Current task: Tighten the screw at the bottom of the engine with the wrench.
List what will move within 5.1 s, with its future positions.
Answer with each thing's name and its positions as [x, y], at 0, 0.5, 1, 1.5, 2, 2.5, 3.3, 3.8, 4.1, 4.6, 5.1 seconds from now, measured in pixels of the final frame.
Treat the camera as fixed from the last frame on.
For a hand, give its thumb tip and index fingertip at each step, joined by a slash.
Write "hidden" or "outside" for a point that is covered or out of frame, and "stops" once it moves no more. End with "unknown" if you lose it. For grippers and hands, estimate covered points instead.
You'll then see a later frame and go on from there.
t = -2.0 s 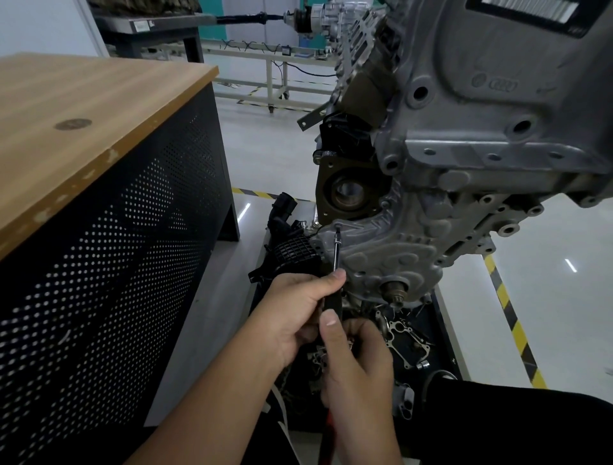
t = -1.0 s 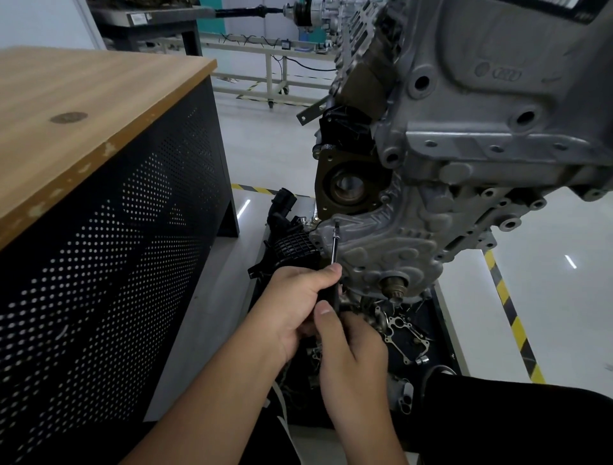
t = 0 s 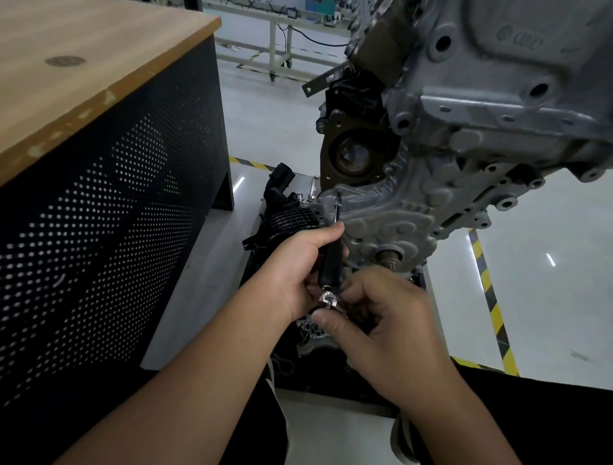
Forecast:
black-handled socket driver: [332, 251] [334, 249] [334, 249] [339, 248] [343, 252] [332, 252] [335, 257] [341, 260] [335, 261] [328, 254] [337, 255]
red-handled ratchet wrench: [341, 307] [354, 293] [346, 304] [352, 296] [380, 301] [363, 323] [367, 315] [365, 318] [391, 312] [375, 300] [379, 301]
left hand: [350, 228]/[346, 255] [352, 228]/[350, 252] [352, 224]/[349, 252] [357, 231]/[361, 254] [359, 227]/[368, 244] [352, 230]/[341, 253] [347, 228]/[358, 253] [355, 234]/[350, 257] [351, 228]/[354, 258] [337, 224]/[341, 255] [336, 228]/[355, 251]
right hand: [315, 315]/[341, 308] [335, 299]/[357, 297] [323, 311]/[346, 307] [326, 310]/[354, 307] [351, 317]/[373, 303] [335, 324]/[363, 339] [463, 274]/[423, 291] [421, 283]/[412, 300] [358, 276]/[350, 284] [451, 253]/[431, 268] [459, 258]/[458, 272]

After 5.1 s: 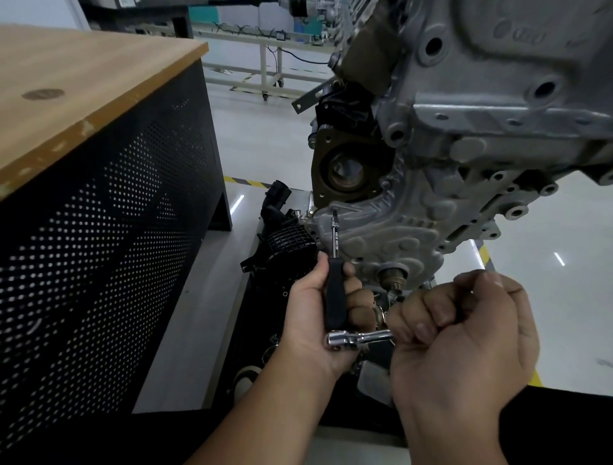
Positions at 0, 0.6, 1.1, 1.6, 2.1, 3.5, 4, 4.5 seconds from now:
black-handled socket driver: [335, 281] [335, 280] [334, 277] [331, 298] [321, 303] hidden hidden hidden
red-handled ratchet wrench: [385, 336] [398, 339] [401, 338] [412, 357] [415, 345] hidden hidden hidden
left hand: [332, 250]/[354, 276] [322, 245]/[351, 282] [297, 280]/[310, 265] [293, 223]/[297, 241] [282, 230]/[288, 222] unknown
right hand: [472, 280]/[474, 299] [323, 312]/[321, 317] [326, 298]/[323, 278] [327, 324]/[329, 297] [329, 336]/[320, 307] unknown

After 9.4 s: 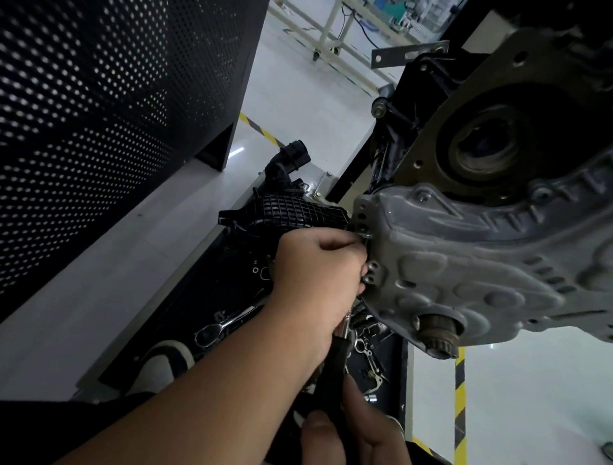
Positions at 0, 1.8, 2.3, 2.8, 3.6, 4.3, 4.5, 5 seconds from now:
black-handled socket driver: hidden [342, 333] [349, 329] [349, 328] [332, 328] [352, 332] [366, 341] [342, 341]
red-handled ratchet wrench: hidden hidden hidden [379, 455] outside outside outside outside

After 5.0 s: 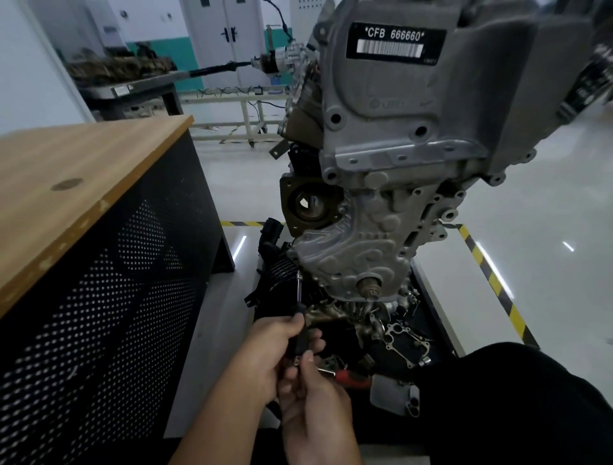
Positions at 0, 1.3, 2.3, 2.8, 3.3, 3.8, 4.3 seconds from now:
red-handled ratchet wrench: [341, 377] hidden [347, 365] [346, 362] [348, 358] [351, 359] [288, 360]
left hand: [304, 318]/[317, 333] [306, 316]/[317, 322] [301, 315]/[311, 329] [302, 316]/[307, 320] [304, 317]/[308, 317] [310, 312]/[314, 316] [305, 305]/[301, 306]
right hand: [296, 354]/[291, 347] [312, 352]/[300, 348] [295, 353]/[291, 353] [294, 360]/[292, 364] [296, 363]/[296, 368] [301, 367]/[306, 368] [280, 358]/[271, 351]

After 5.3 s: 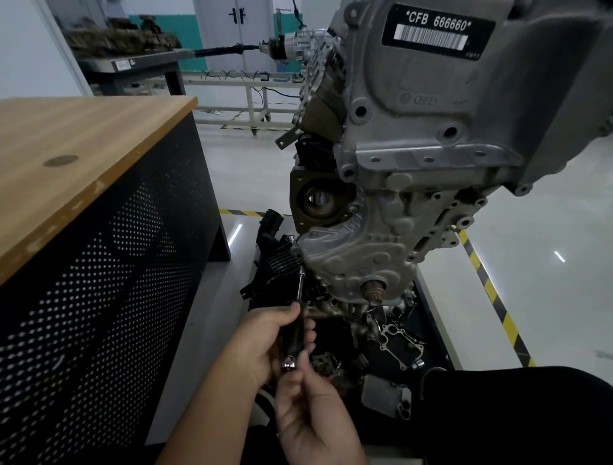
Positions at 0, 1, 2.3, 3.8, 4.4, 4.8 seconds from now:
black-handled socket driver: [296, 320] [297, 322] [293, 315] [299, 318] [306, 324] [278, 314]
red-handled ratchet wrench: [289, 364] [345, 371] [325, 358] [328, 372] [335, 370] [314, 375]
left hand: [301, 311]/[308, 319] [300, 305]/[311, 319] [296, 288]/[312, 303] [311, 300]/[312, 305] [304, 276]/[307, 273] [271, 239]/[285, 233]
right hand: [294, 354]/[287, 346] [291, 347]/[284, 353] [309, 374]/[341, 365] [315, 370]/[336, 377] [340, 371]/[350, 366] [323, 371]/[324, 366]

